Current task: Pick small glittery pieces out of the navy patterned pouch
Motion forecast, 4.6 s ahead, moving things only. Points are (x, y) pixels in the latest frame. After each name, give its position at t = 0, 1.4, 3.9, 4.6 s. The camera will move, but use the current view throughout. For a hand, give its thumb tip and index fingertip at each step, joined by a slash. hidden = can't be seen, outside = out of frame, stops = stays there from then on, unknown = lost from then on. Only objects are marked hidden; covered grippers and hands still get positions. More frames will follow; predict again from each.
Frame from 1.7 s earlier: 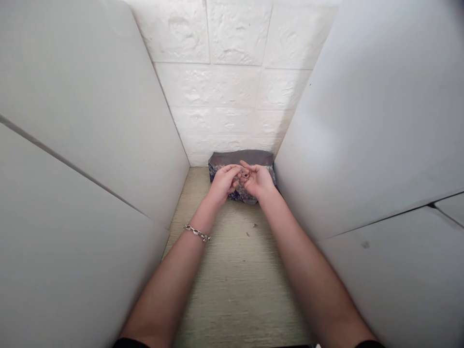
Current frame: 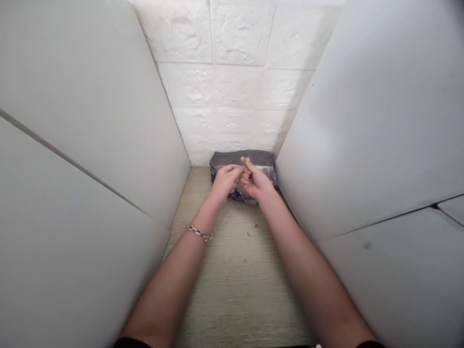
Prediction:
left hand: (244, 169)/(244, 172) (238, 162)/(245, 167) (290, 163)/(285, 186) (281, 156)/(266, 185)

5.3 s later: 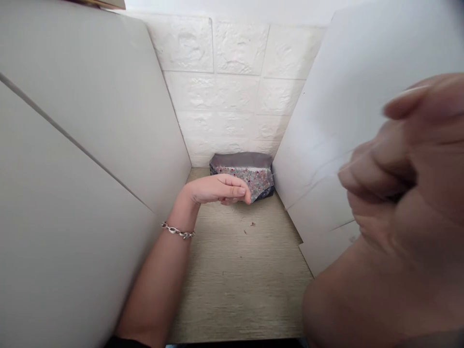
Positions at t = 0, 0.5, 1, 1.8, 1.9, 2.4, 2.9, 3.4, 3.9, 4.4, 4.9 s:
small beaded piece: hidden (242, 223) (228, 225) stops
thin clear thread: (265, 161) hidden hidden (242, 160) (248, 160) (238, 156) hidden hidden hidden hidden hidden
left hand: (249, 194)/(247, 205) (241, 222)/(243, 225) (237, 223)/(238, 223) (245, 150)/(252, 170) (250, 159)/(250, 177) (235, 158)/(241, 161) (243, 159)/(243, 165) (239, 161)/(243, 166) (239, 162)/(243, 167) (239, 163)/(242, 169) (238, 169)/(245, 172)

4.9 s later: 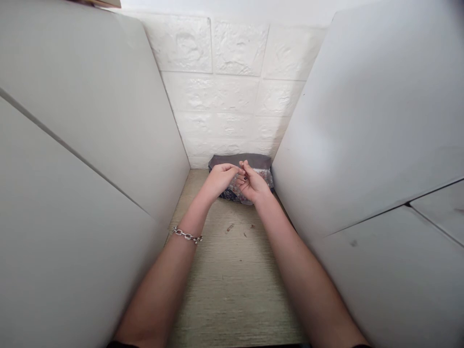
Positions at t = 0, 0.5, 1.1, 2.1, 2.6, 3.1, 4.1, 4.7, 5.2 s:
left hand: (238, 171)/(245, 174) (240, 169)/(242, 174) (239, 169)/(237, 176) (240, 165)/(242, 174) (241, 163)/(243, 169) (241, 164)/(243, 166) (240, 165)/(238, 170) (240, 166)/(237, 172) (239, 169)/(234, 173)

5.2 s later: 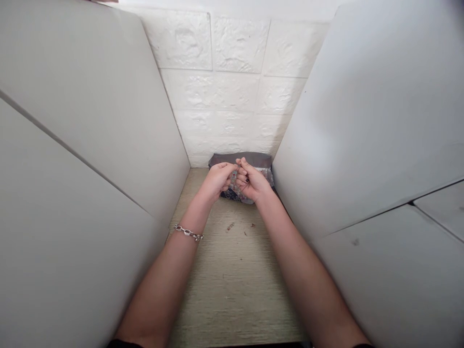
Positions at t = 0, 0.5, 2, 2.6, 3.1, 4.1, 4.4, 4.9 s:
right hand: (242, 158)/(238, 162) (242, 158)/(237, 162) (240, 160)/(236, 163) (239, 160)/(237, 165) (238, 159)/(241, 169) (249, 169)/(253, 170) (252, 163)/(252, 170) (246, 156)/(242, 161)

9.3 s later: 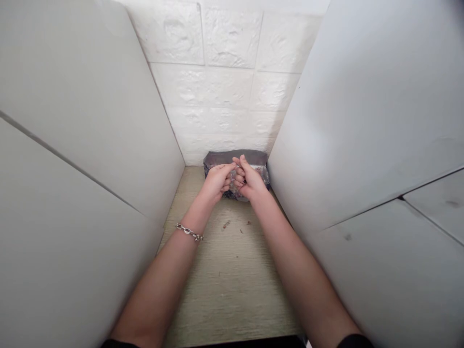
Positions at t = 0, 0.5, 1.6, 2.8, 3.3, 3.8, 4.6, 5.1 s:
right hand: (242, 155)/(233, 160) (241, 155)/(233, 160) (241, 155)/(233, 160) (238, 158)/(231, 160) (241, 170)/(242, 163) (247, 164)/(242, 164) (240, 165)/(238, 166) (239, 168)/(235, 162)

